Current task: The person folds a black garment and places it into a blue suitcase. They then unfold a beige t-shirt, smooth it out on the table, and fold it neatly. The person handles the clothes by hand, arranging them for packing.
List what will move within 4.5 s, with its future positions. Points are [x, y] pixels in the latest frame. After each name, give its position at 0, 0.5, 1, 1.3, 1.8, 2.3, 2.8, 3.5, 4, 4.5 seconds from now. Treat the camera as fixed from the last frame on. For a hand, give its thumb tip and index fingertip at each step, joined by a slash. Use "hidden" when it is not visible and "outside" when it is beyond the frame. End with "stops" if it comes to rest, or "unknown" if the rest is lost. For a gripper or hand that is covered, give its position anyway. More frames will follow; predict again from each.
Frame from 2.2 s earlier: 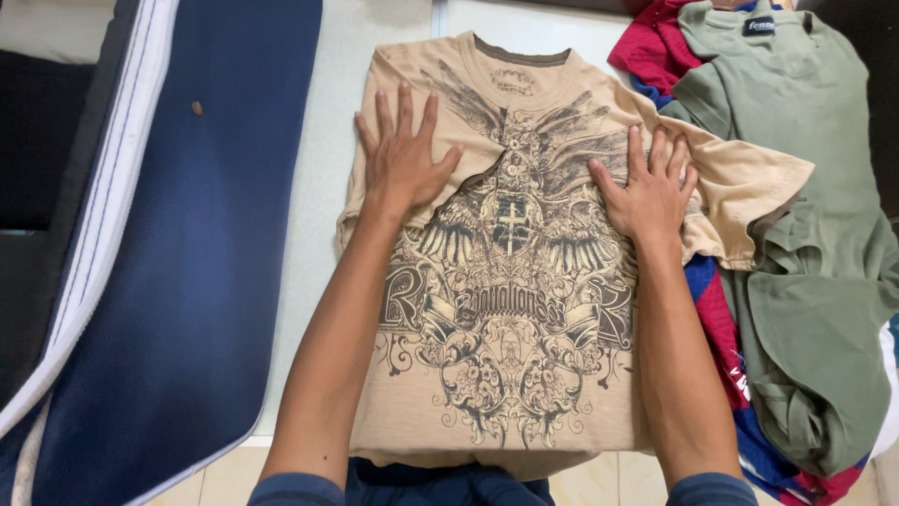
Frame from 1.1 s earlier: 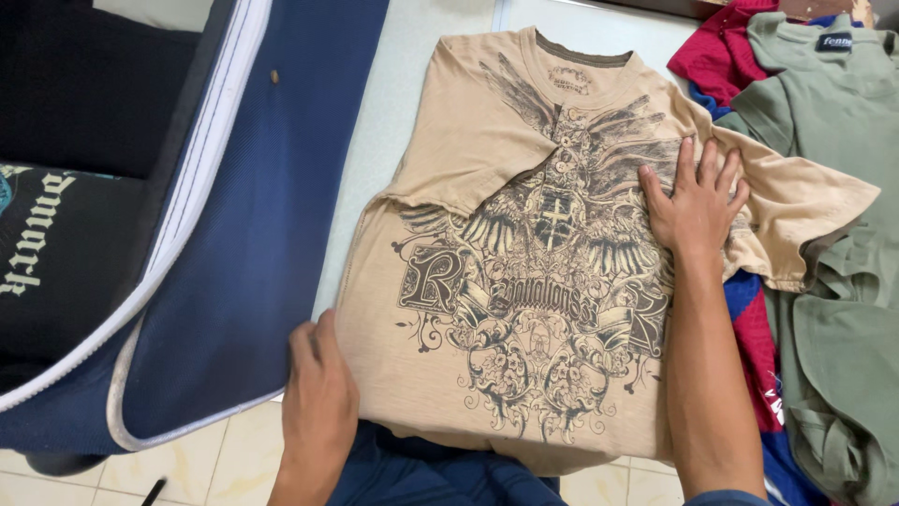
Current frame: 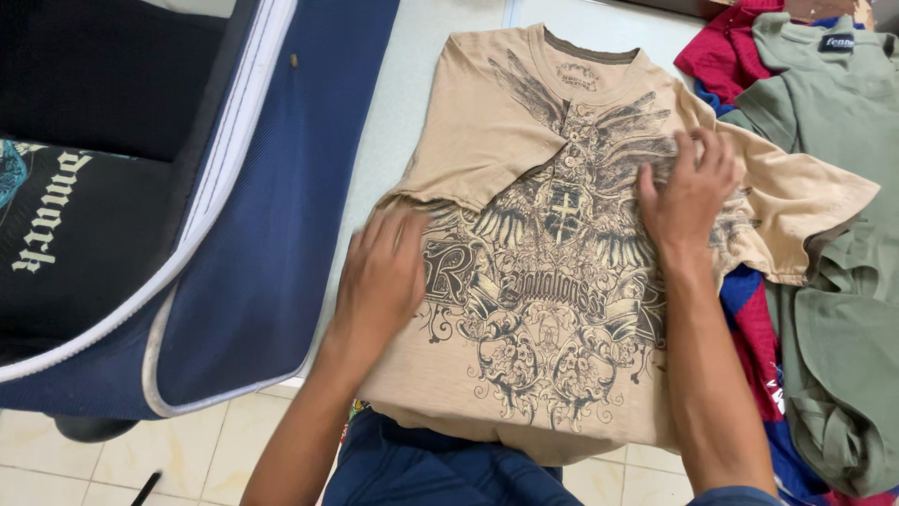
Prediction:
beige printed t-shirt: [551, 250] [550, 238] [543, 226] [544, 236] [546, 238] [544, 234] [545, 235] [549, 230] [553, 244] [552, 249]
left hand: [410, 252]/[421, 220] [463, 104]/[459, 67] [458, 110]/[457, 54] [479, 98]/[462, 49] [476, 80]/[455, 37] [474, 79]/[451, 33] [476, 81]/[455, 36] [473, 84]/[452, 39] [564, 141]/[553, 93] [565, 142]/[553, 95]
right hand: [639, 167]/[674, 136] [475, 203]/[482, 190] [469, 131]/[486, 81] [472, 153]/[505, 100] [473, 157]/[523, 108] [504, 149]/[543, 106] [502, 74]/[534, 31] [472, 224]/[492, 163] [710, 137]/[726, 114] [724, 111]/[739, 110]

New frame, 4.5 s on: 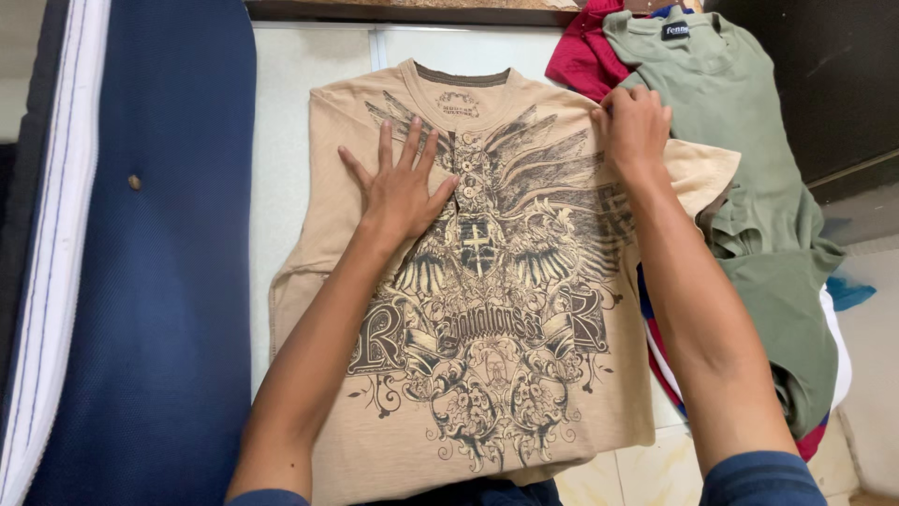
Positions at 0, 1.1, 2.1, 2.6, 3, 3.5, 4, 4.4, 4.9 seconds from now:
beige printed t-shirt: [475, 274] [484, 289] [457, 270] [456, 270] [464, 270] [474, 278] [463, 278] [450, 276] [455, 280]
left hand: [453, 176]/[431, 130] [512, 203]/[505, 176] [579, 113]/[572, 98] [566, 100]/[555, 114] [579, 110]/[553, 115] [518, 179]/[506, 176] [481, 176]/[483, 145] [557, 254]/[527, 192] [566, 277]/[544, 218]
right hand: [593, 110]/[606, 106] [536, 201]/[543, 172] [631, 274]/[630, 252] [631, 269]/[640, 255] [626, 275]/[639, 244] [584, 280]/[583, 266] [581, 270]/[581, 249] [548, 177]/[555, 132] [582, 196]/[576, 166]

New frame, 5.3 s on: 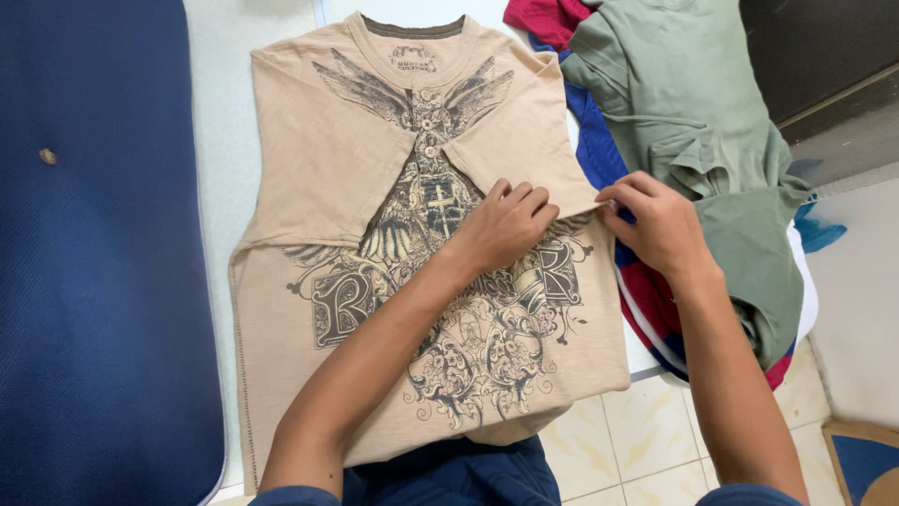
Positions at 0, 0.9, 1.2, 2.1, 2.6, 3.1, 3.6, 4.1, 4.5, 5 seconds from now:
left hand: [541, 224]/[540, 216] [505, 183]/[477, 131] [507, 183]/[478, 129] [505, 177]/[478, 126] [418, 148]/[411, 113] [481, 162]/[474, 135] [480, 171]/[463, 156] [532, 224]/[523, 215] [540, 208]/[524, 200] [533, 208]/[540, 204]
right hand: [604, 208]/[600, 197] [562, 54]/[565, 45] [558, 49]/[557, 41] [468, 87]/[478, 45] [459, 151]/[462, 141] [506, 103]/[497, 86] [554, 74]/[570, 55] [589, 232]/[586, 207] [595, 214]/[597, 203] [593, 210]/[596, 200]

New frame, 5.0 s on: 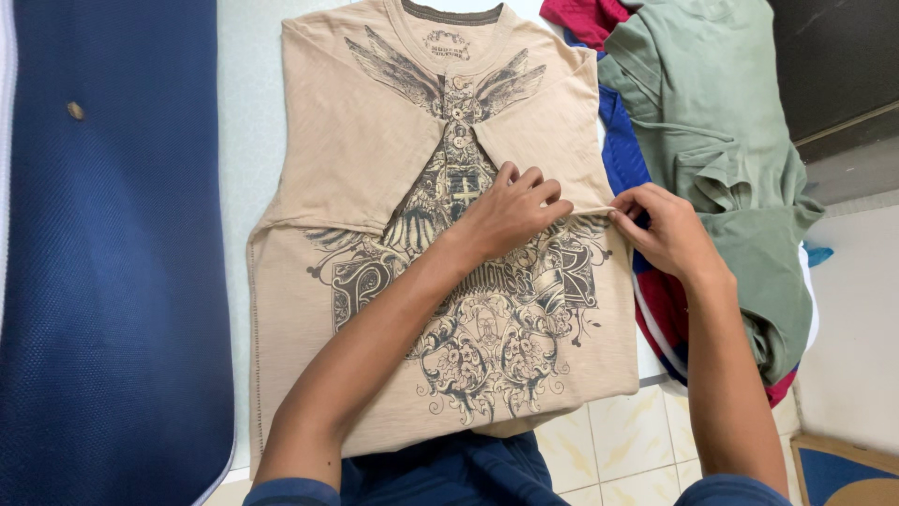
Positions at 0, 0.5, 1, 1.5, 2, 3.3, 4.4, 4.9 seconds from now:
left hand: [551, 209]/[558, 206] [546, 208]/[546, 206] [542, 188]/[524, 152] [533, 204]/[483, 124] [531, 210]/[484, 123] [535, 209]/[488, 122] [503, 184]/[508, 119] [525, 190]/[507, 124]
right hand: [611, 216]/[615, 207] [614, 219]/[618, 209] [612, 173]/[620, 168] [585, 56]/[602, 54] [514, 169]/[532, 108] [490, 59]/[523, 12] [447, 192]/[452, 118] [592, 317]/[619, 265]

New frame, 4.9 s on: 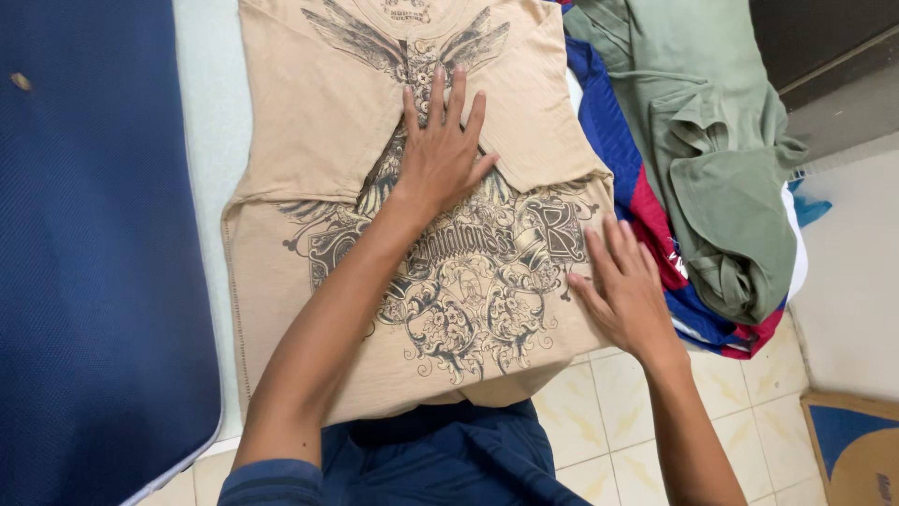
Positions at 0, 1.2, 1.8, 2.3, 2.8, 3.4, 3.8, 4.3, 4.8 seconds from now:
beige printed t-shirt: [428, 197] [432, 204] [441, 214] [440, 165] [442, 157] [440, 152] [448, 187] [451, 183] [455, 179]
left hand: [501, 153]/[480, 87] [277, 450]/[218, 457] [241, 388]/[211, 393] [200, 175]/[196, 141] [409, 190]/[382, 146] [412, 202]/[384, 146] [415, 309]/[388, 209] [277, 354]/[290, 310] [281, 358]/[292, 307]
right hand: [572, 277]/[597, 224] [648, 365]/[640, 345] [710, 297]/[714, 280] [662, 111]/[664, 101] [490, 173]/[498, 132] [549, 173]/[579, 126] [560, 223]/[593, 173] [630, 320]/[631, 299] [704, 215]/[705, 204]

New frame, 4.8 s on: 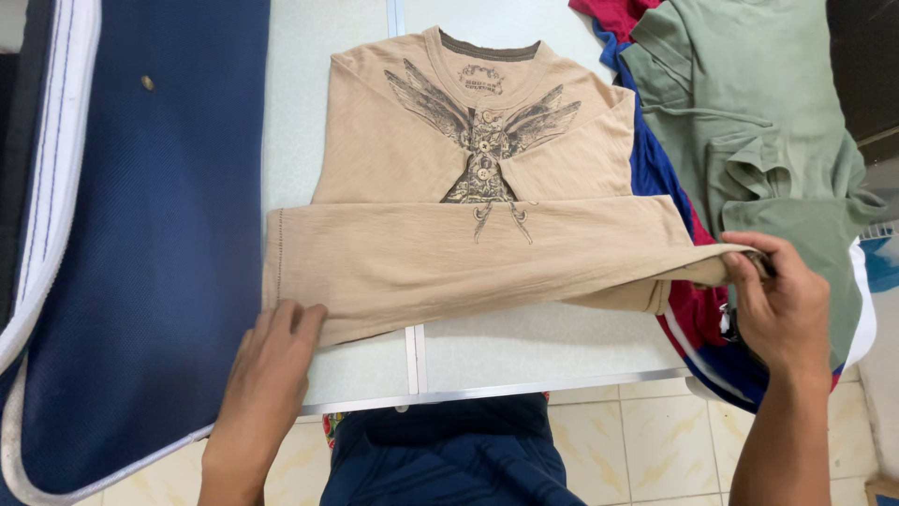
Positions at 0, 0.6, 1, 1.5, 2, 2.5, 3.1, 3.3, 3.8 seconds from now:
beige printed t-shirt: [480, 201] [479, 198] [480, 179] [472, 155] [472, 161] [469, 155] [455, 155] [460, 155] [448, 155]
left hand: [306, 353]/[322, 308] [312, 312]/[308, 288] [255, 84]/[251, 79] outside outside [430, 102]/[397, 62] [409, 107]/[375, 65] [436, 104]/[426, 66] [639, 94]/[648, 99]
right hand: [733, 252]/[735, 241] [753, 195]/[747, 196] [745, 112]/[737, 110] [679, 32]/[685, 44] [652, 39]/[677, 40] [503, 162]/[524, 114] [654, 251]/[676, 240] [637, 283]/[663, 272] [659, 296]/[658, 286]

